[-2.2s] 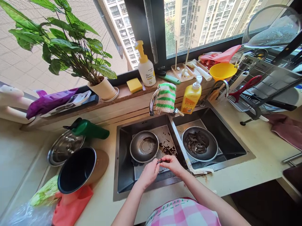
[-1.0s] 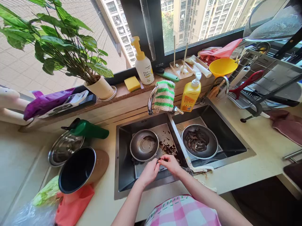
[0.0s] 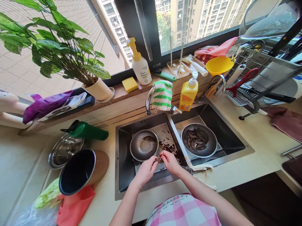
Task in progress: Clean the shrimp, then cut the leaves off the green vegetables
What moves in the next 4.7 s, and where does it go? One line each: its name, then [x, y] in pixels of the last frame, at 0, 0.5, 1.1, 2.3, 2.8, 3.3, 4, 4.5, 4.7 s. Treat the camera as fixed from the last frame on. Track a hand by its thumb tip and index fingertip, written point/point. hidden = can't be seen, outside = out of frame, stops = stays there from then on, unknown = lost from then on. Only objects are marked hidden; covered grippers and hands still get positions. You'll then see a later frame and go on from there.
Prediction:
right hand: [162, 156]/[161, 160] [163, 155]/[162, 159] [167, 149]/[165, 152] [159, 164]/[159, 161] [159, 163]/[160, 161] [158, 160]/[159, 160] [165, 151]/[164, 151] [163, 157]/[160, 158] [162, 160]/[159, 161]

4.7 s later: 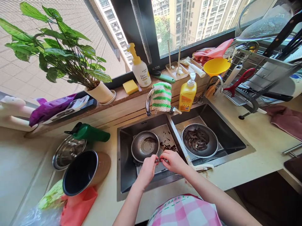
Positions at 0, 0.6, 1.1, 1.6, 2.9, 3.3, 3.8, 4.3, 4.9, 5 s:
white-handled kitchen scissors: [196, 169] [196, 169] [196, 169] [196, 169] [188, 172] [191, 173] [177, 163] [166, 164] stops
dark raw shrimp: [159, 159] [164, 156] [162, 155] [174, 148] hidden hidden hidden hidden hidden hidden
dark raw shrimp: hidden hidden hidden hidden [148, 144] [144, 150] [147, 155] [145, 154] [147, 152] [148, 152]
left hand: [156, 163]/[159, 162] [164, 159]/[165, 160] [159, 158]/[161, 160] [174, 149]/[175, 149] [151, 147]/[152, 147] [150, 150]/[149, 151] [150, 156]/[149, 153] [151, 155]/[150, 153] [154, 153]/[153, 151] [154, 153]/[153, 151]
right hand: [163, 161]/[160, 161] [167, 158]/[165, 158] [167, 154]/[163, 154] [174, 156]/[172, 157] [191, 176]/[191, 170] [202, 180]/[195, 169] [182, 167]/[181, 165] [170, 170]/[169, 167] stops

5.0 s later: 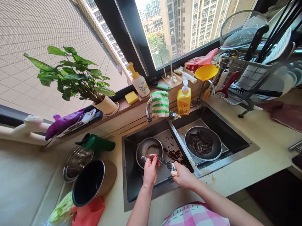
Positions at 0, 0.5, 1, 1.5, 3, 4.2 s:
white-handled kitchen scissors: [171, 167] [173, 167] [174, 168] [191, 172] [194, 169] [194, 169]
dark raw shrimp: [151, 157] [154, 156] [157, 156] [154, 159] [156, 163] [159, 161]
left hand: [157, 157]/[156, 156] [158, 155]/[157, 156] [162, 155]/[161, 157] [158, 160]/[157, 158] [164, 164]/[162, 162] [165, 160]/[164, 158]
right hand: [175, 175]/[175, 172] [175, 174]/[175, 173] [177, 176]/[176, 176] [198, 179]/[195, 168] [162, 165]/[161, 164] [164, 160]/[165, 164]

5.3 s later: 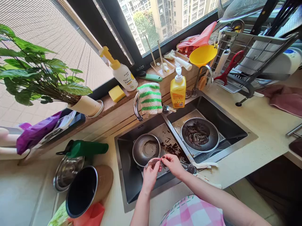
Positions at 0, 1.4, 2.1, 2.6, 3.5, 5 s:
dark raw shrimp: [154, 161] [150, 161] [147, 162] [148, 166] [150, 167] [156, 164]
left hand: [161, 161]/[161, 159] [154, 159]/[153, 157] [150, 162]/[149, 159] [153, 166]/[150, 163] [156, 167]/[154, 165] [155, 165]/[159, 163]
right hand: [161, 158]/[162, 163] [163, 155]/[164, 157] [165, 158]/[160, 158] [160, 164]/[157, 168] [162, 164]/[161, 167] [164, 162]/[162, 165]

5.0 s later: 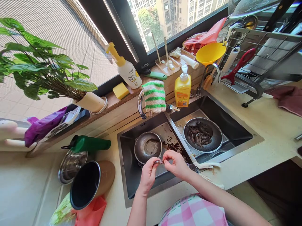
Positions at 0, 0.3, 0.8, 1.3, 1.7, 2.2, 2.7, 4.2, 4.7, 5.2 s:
dark raw shrimp: [159, 162] [159, 162] [157, 161] [157, 161] [158, 161] [156, 162] [157, 162] [179, 149] hidden hidden
left hand: [157, 163]/[161, 161] [157, 164]/[160, 161] [153, 163]/[156, 159] [153, 163]/[155, 160] [154, 163]/[156, 160] [155, 163]/[157, 162] [157, 163]/[160, 162] [178, 150]/[182, 150] [149, 149]/[150, 148] [151, 142]/[154, 142]
right hand: [166, 161]/[164, 163] [167, 161]/[165, 163] [170, 158]/[169, 160] [169, 155]/[169, 157] [168, 156]/[168, 159] [164, 164]/[159, 166] [163, 162]/[160, 164] [176, 163]/[174, 161] [170, 155]/[168, 154] [198, 169]/[196, 166]

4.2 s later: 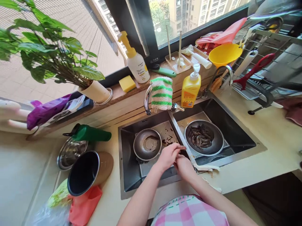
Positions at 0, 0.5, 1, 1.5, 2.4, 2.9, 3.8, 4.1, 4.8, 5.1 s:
white-handled kitchen scissors: [197, 169] [197, 169] [192, 170] [189, 170] [170, 158] [171, 158] [175, 166] [176, 166] [178, 166] [179, 166]
dark raw shrimp: [152, 137] [152, 137] [154, 142] [152, 144] [151, 158] [151, 158] [160, 157] [161, 157] [159, 156] [160, 159]
left hand: [179, 149]/[183, 150] [149, 145]/[150, 144] [151, 139]/[153, 139] [151, 147]/[153, 147] [154, 160]/[155, 157] [155, 161]/[157, 160] [164, 159]/[163, 162] [165, 159]/[166, 161] [158, 159]/[161, 156] [159, 162]/[163, 158]
right hand: [175, 162]/[173, 160] [170, 153]/[168, 152] [197, 170]/[195, 167] [201, 174]/[198, 173] [177, 175]/[169, 165] [180, 166]/[170, 153] [182, 177]/[174, 167] [181, 174]/[178, 170] [183, 173]/[176, 163] [185, 173]/[179, 168]

